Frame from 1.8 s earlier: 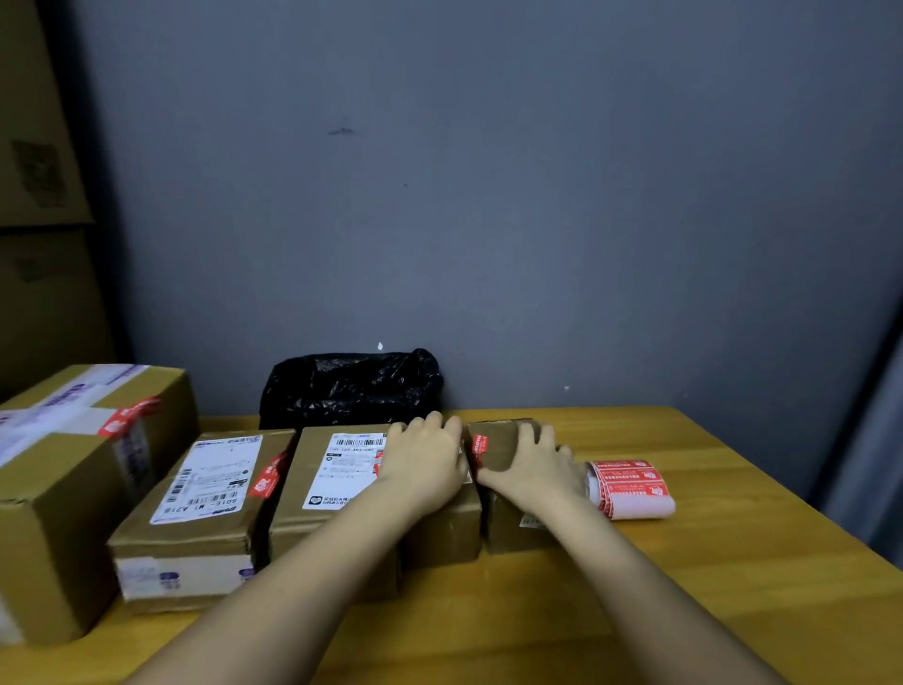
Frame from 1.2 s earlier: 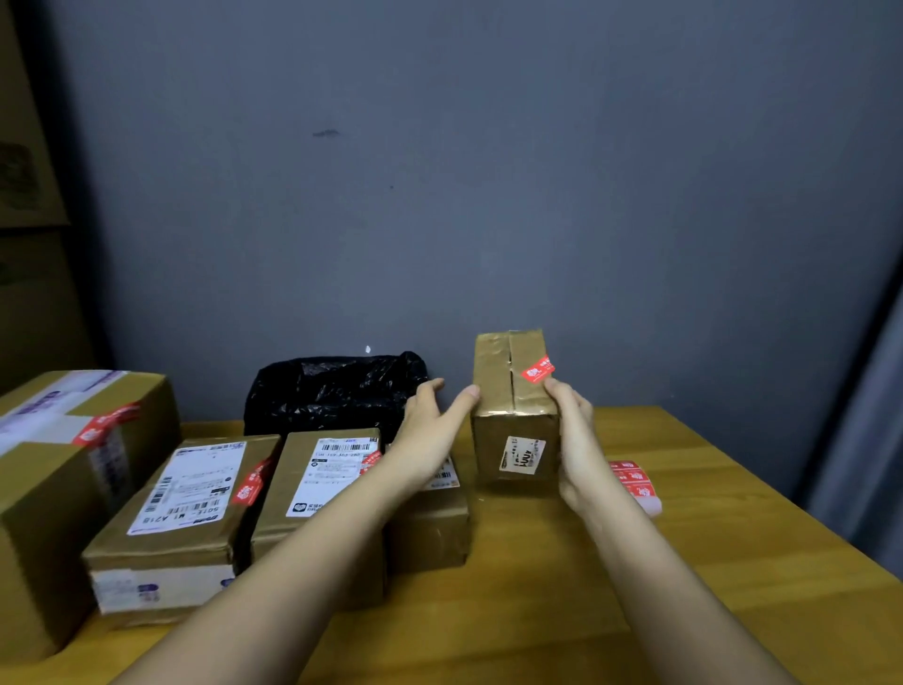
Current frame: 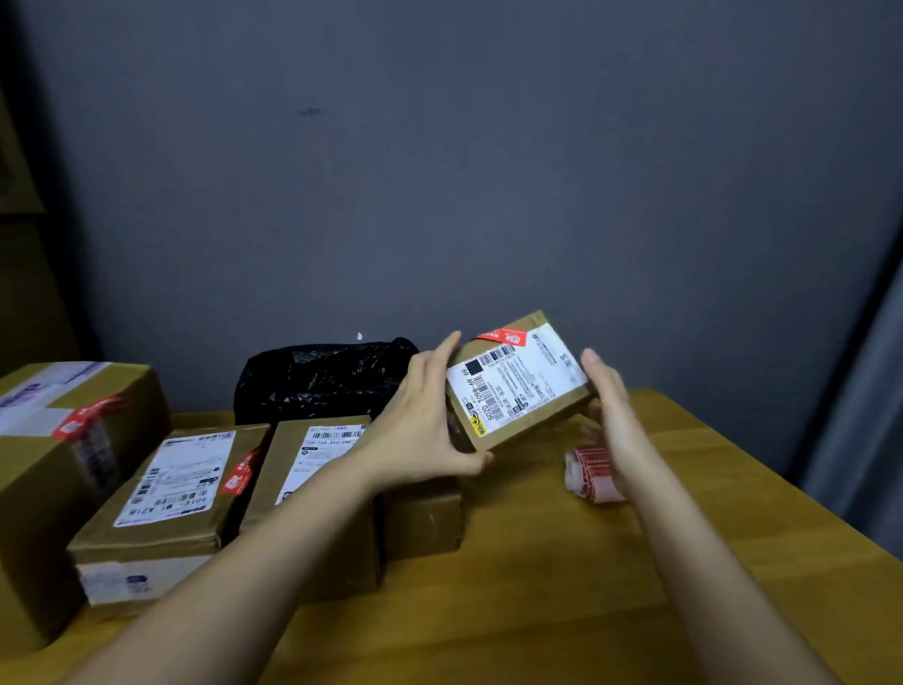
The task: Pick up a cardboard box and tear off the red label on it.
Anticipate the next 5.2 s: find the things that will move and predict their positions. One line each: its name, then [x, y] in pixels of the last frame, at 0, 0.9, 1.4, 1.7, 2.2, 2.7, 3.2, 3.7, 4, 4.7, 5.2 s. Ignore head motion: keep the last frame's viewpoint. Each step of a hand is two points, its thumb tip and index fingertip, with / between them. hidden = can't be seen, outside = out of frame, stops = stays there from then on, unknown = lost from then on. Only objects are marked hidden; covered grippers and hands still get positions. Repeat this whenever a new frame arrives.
small brown cardboard box: [516, 381] [525, 390] [517, 389] [531, 423] [541, 443] [550, 411] [529, 419] [503, 414] [505, 411] [497, 403] [496, 405]
red label strip: [504, 336] [531, 361] [499, 371] [531, 404] [546, 419] [544, 371] [530, 379] [518, 391] [522, 405] stops
left hand: [496, 458]/[461, 328] [458, 421]/[424, 340] [553, 458]/[457, 335] [529, 502]/[507, 350] [514, 508]/[515, 375] [524, 440]/[469, 386] [497, 426]/[448, 386] [488, 449]/[428, 385] [498, 464]/[424, 379] [489, 459]/[410, 368] [488, 457]/[411, 369]
right hand: [584, 355]/[575, 354] [548, 424]/[584, 381] [519, 477]/[549, 418] [605, 419]/[544, 422] [598, 423]/[540, 426] [592, 412]/[545, 399] [585, 419]/[662, 393] [547, 416]/[564, 377] [562, 417]/[568, 396] [563, 415]/[561, 412] [559, 414]/[557, 409]

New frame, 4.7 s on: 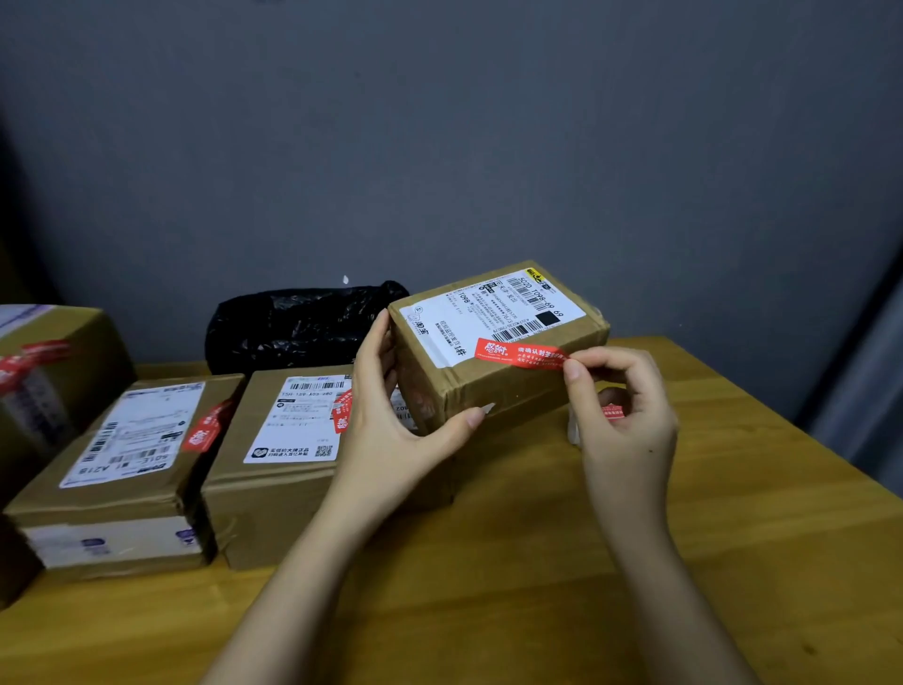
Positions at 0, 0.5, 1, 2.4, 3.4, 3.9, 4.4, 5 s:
small brown cardboard box: [494, 349] [492, 350] [493, 355] [452, 335] [437, 348] [459, 321] [511, 383] [491, 539]
red label strip: [521, 354] [519, 352] [519, 355] [519, 365] [555, 334] [532, 335] [550, 318] [497, 400]
left hand: [484, 412]/[392, 308] [482, 411]/[393, 309] [481, 413]/[395, 311] [454, 424]/[400, 308] [445, 427]/[402, 318] [467, 391]/[381, 284] [457, 364]/[430, 312] [430, 442]/[435, 490]
right hand: [572, 362]/[569, 358] [567, 361]/[566, 354] [565, 362]/[564, 356] [547, 352]/[564, 316] [582, 325]/[611, 293] [565, 330]/[566, 306] [604, 319]/[598, 297] [542, 389]/[527, 373]

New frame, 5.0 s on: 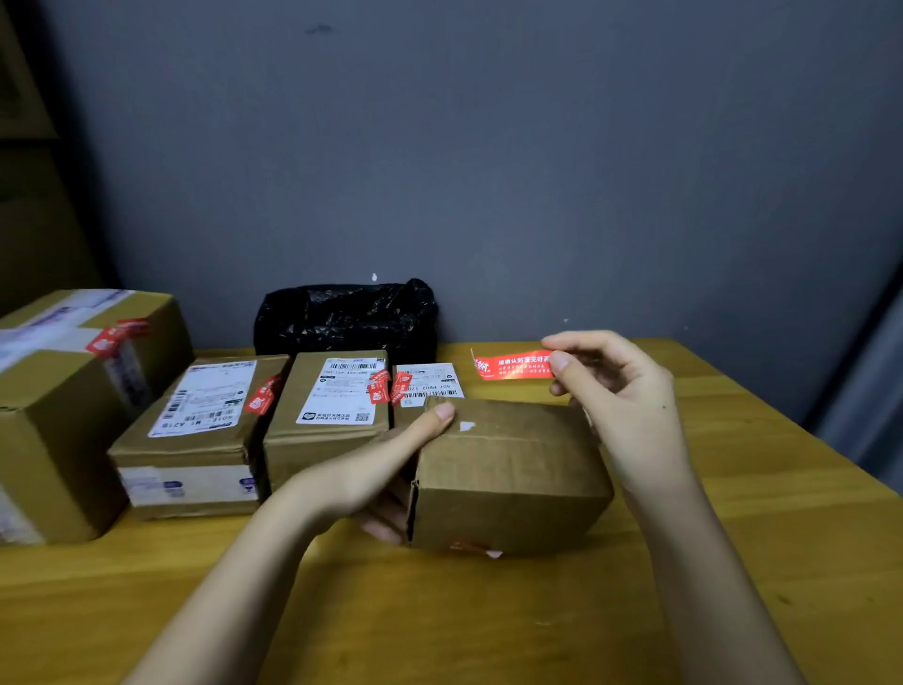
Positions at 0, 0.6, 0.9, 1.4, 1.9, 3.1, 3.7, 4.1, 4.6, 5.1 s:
small brown cardboard box: [508, 476] [498, 489] [493, 489] [480, 481] stops
red label strip: [515, 366] [508, 379] [506, 386] [501, 393] [490, 402] [482, 442] [482, 445] [479, 446] [484, 420] [484, 420]
left hand: [459, 400]/[460, 447] [444, 415]/[444, 492] [444, 418]/[435, 492] [431, 362]/[417, 390] [451, 386]/[442, 406] [448, 411]/[430, 426] [450, 415]/[433, 424] [431, 420]/[433, 415] [481, 495]/[482, 445] [472, 457]/[482, 398]
right hand: [552, 357]/[540, 343] [543, 367]/[532, 355] [539, 373]/[530, 364] [532, 379]/[522, 370] [519, 389]/[516, 381] [509, 418]/[509, 432] [509, 418]/[509, 429] [516, 418]/[514, 398] [496, 484]/[485, 434] [500, 455]/[493, 425]

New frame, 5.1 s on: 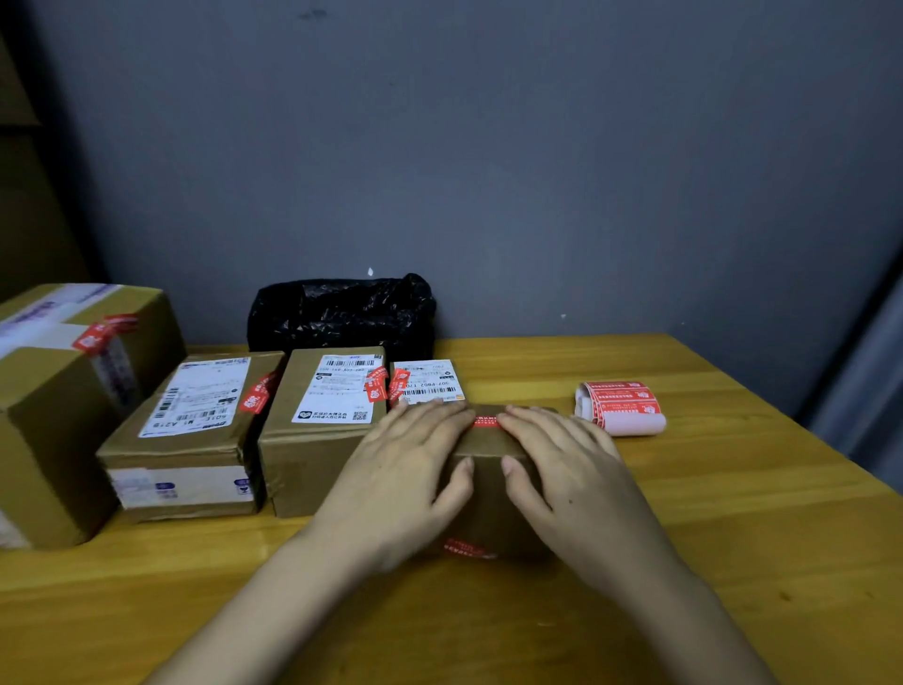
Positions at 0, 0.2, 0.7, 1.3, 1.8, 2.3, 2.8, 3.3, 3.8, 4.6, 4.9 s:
small brown cardboard box: [488, 482] [488, 482] [488, 482] [488, 482] [495, 479] [513, 420] [524, 430] [512, 416] [501, 407] [489, 396] [488, 394]
creased red label strip: [470, 549] [470, 549] [470, 549] [470, 549] [475, 551] [496, 466] [527, 468] [527, 370] [518, 359] stops
left hand: [475, 459]/[484, 397] [469, 446]/[473, 386] [480, 449]/[478, 382] [473, 458]/[461, 387] [462, 465]/[455, 392] [479, 529]/[463, 347] [477, 491]/[458, 339] [442, 379]/[427, 346] [428, 368]/[405, 335] [454, 406]/[401, 334] [466, 415]/[402, 335]
right hand: [503, 455]/[494, 424] [519, 439]/[504, 389] [507, 432]/[496, 385] [497, 458]/[503, 380] [519, 480]/[531, 381] [554, 370]/[543, 366] [564, 367]/[555, 396] [617, 345]/[599, 324] [548, 380]/[550, 359] [538, 390]/[549, 375] [539, 390]/[555, 368]

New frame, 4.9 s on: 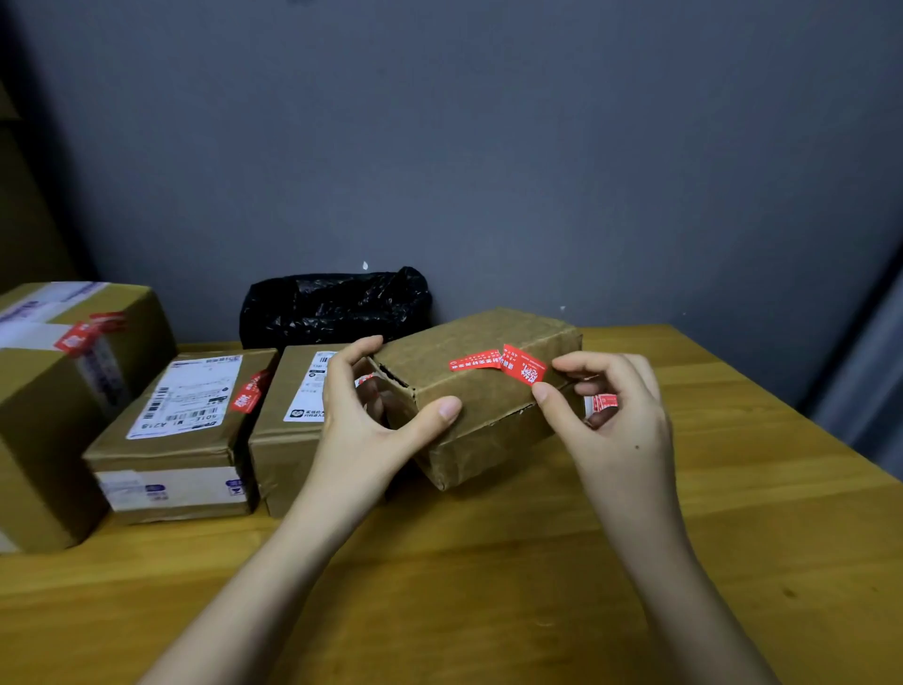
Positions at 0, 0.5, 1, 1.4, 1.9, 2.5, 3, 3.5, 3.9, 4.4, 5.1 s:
small brown cardboard box: [477, 395] [478, 398] [474, 406] [470, 391] [469, 396] [463, 399] [464, 396] [488, 437] stops
creased red label strip: [504, 362] [504, 364] [519, 408] [513, 419] [504, 429] [504, 426] [503, 418] [525, 417] [525, 417] [523, 414] [518, 406]
left hand: [459, 413]/[393, 331] [457, 416]/[395, 335] [477, 437]/[407, 324] [479, 451]/[410, 320] [482, 463]/[415, 327] [479, 458]/[415, 325] [478, 450]/[413, 322] [465, 431]/[418, 336] [454, 430]/[418, 340] [459, 425]/[423, 345] [453, 421]/[418, 345]
right hand: [536, 386]/[553, 363] [530, 388]/[541, 374] [501, 406]/[487, 382] [490, 433]/[495, 402] [496, 419]/[500, 423] [497, 409]/[500, 415] [491, 407]/[481, 403] [507, 372]/[504, 380] [527, 409]/[520, 378] [516, 406]/[516, 374] [514, 404]/[507, 367]

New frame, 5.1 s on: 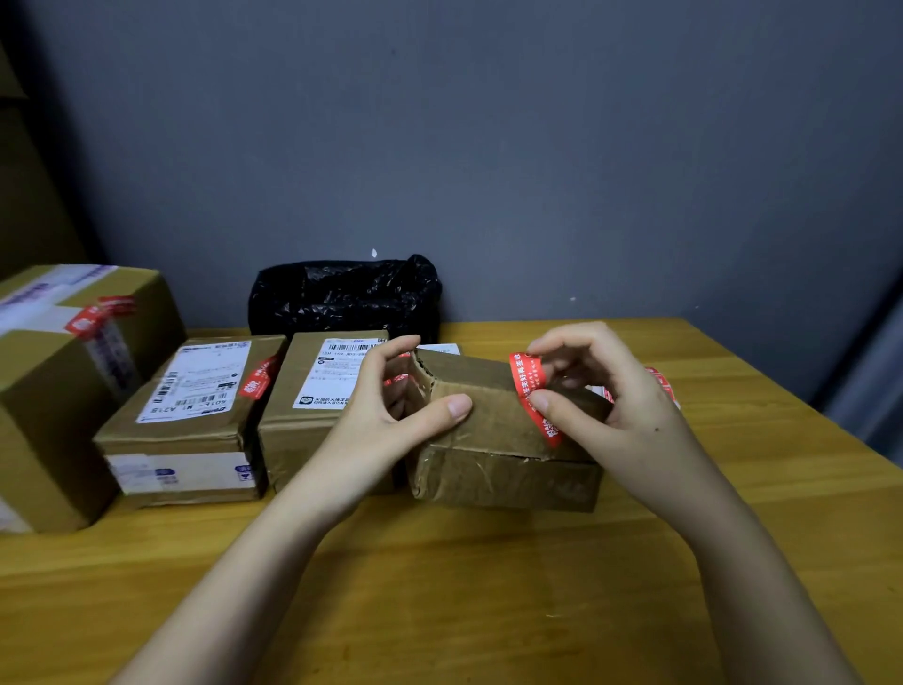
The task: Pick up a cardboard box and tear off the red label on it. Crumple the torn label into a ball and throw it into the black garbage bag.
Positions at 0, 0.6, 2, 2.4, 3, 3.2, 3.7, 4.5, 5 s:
small brown cardboard box: [505, 431] [511, 435] [491, 494] [489, 488] [494, 499] stops
creased red label strip: [535, 397] [549, 381] [532, 371] [517, 379] [551, 367] [546, 366] [524, 365] [412, 239] [376, 246]
left hand: [467, 411]/[430, 333] [450, 377]/[431, 337] [422, 409]/[424, 460] [430, 402]/[425, 454] [427, 412]/[427, 466] [420, 411]/[420, 467] [444, 387]/[403, 383] [406, 229]/[394, 218] [381, 247]/[371, 224]
right hand: [529, 395]/[523, 357] [541, 377]/[553, 337] [546, 391]/[541, 351] [515, 419]/[517, 344] [533, 397]/[560, 329] [535, 391]/[556, 327] [527, 356]/[528, 326] [441, 231]/[428, 220] [403, 253]/[384, 237]

